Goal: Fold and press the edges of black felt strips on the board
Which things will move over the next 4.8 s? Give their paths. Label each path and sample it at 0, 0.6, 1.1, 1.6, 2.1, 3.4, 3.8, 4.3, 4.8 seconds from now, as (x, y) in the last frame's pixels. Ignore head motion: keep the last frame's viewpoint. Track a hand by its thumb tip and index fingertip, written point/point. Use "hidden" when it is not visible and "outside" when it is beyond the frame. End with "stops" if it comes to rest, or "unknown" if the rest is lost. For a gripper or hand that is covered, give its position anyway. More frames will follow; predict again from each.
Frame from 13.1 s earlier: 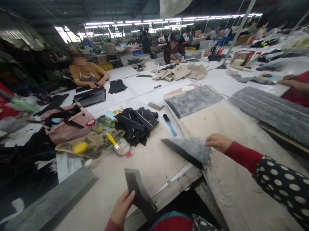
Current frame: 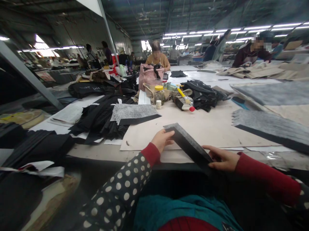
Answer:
black felt strip with grey edge: (190, 144) (185, 154) (190, 160) (190, 161) (188, 160) (188, 161) (188, 161) (188, 162) (192, 162)
left hand: (175, 132)/(175, 131) (178, 128)/(179, 126) (171, 129)/(174, 127) (171, 127)/(174, 127) (171, 127)/(173, 128) (176, 131)/(180, 127) (177, 131)/(180, 130) (179, 132)/(178, 133) (178, 131)/(179, 130)
right hand: (209, 163)/(200, 147) (179, 129)/(175, 121) (179, 131)/(175, 127) (179, 130)/(175, 127) (180, 129)/(175, 129) (186, 128)/(183, 127) (184, 130)/(181, 130) (183, 132)/(182, 132) (180, 134)/(181, 130)

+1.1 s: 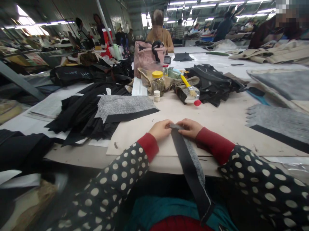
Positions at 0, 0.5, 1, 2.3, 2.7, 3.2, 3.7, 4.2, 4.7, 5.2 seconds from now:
black felt strip with grey edge: (190, 169) (191, 169) (188, 169) (188, 170) (188, 170) (188, 172) (193, 171) (200, 161) (197, 149) (181, 134)
left hand: (170, 130)/(174, 127) (170, 126)/(174, 126) (170, 126)/(173, 128) (176, 132)/(181, 127) (177, 132)/(181, 131) (179, 133)/(178, 134) (178, 133)/(179, 130) (172, 132)/(169, 131) (167, 127)/(163, 128) (160, 133)/(160, 132)
right hand: (180, 132)/(175, 126) (180, 130)/(175, 126) (181, 130)/(175, 129) (188, 129)/(184, 127) (186, 131)/(181, 131) (184, 134)/(183, 133) (180, 136)/(182, 130) (176, 126)/(176, 128) (166, 121)/(167, 123) (182, 131)/(174, 127)

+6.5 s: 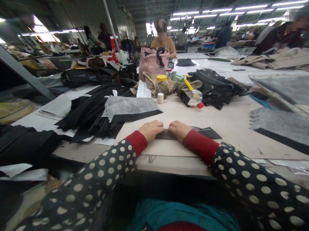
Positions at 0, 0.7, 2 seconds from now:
left hand: (161, 131)/(163, 133) (168, 130)/(172, 129) (178, 132)/(186, 131)
right hand: (171, 132)/(168, 133) (185, 131)/(177, 128) (195, 131)/(188, 130)

